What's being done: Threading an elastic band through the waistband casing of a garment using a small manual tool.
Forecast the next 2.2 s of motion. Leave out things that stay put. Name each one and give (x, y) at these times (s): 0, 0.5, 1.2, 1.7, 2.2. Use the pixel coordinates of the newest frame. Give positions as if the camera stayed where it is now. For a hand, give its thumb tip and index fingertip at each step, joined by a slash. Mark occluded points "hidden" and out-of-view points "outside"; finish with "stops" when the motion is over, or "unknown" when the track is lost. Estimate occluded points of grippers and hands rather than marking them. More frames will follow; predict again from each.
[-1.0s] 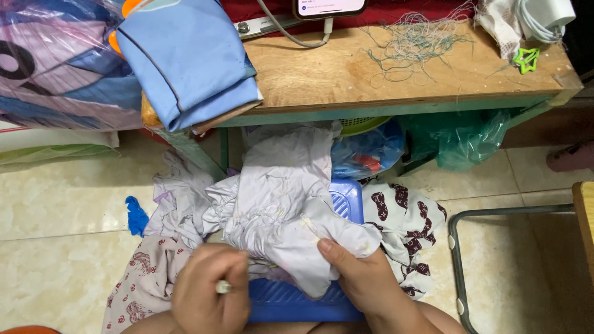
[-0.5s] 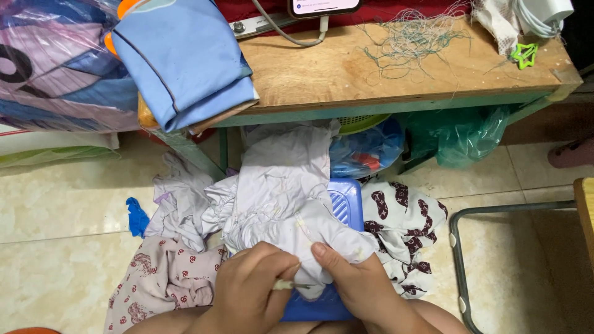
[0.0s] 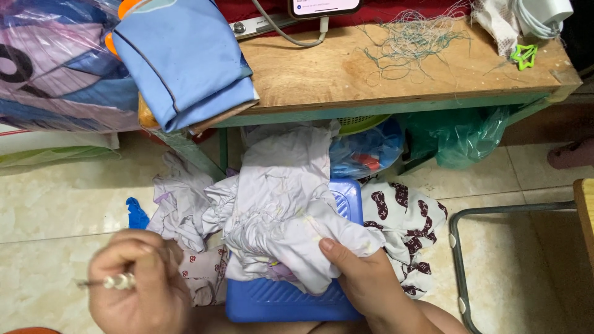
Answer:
pale lavender garment: (286, 212) (295, 241) (308, 224) (334, 226) (285, 213)
small cream-handled sewing tool: (113, 282) (413, 106) (318, 184) (250, 239) (268, 260)
left hand: (160, 246)/(158, 255) (406, 114)/(405, 112) (380, 10)/(399, 16) (280, 226)/(283, 213) (281, 254)/(274, 252)
right hand: (324, 241)/(313, 217) (322, 222)/(301, 210) (305, 235)/(301, 208) (369, 262)/(352, 226) (317, 239)/(308, 214)

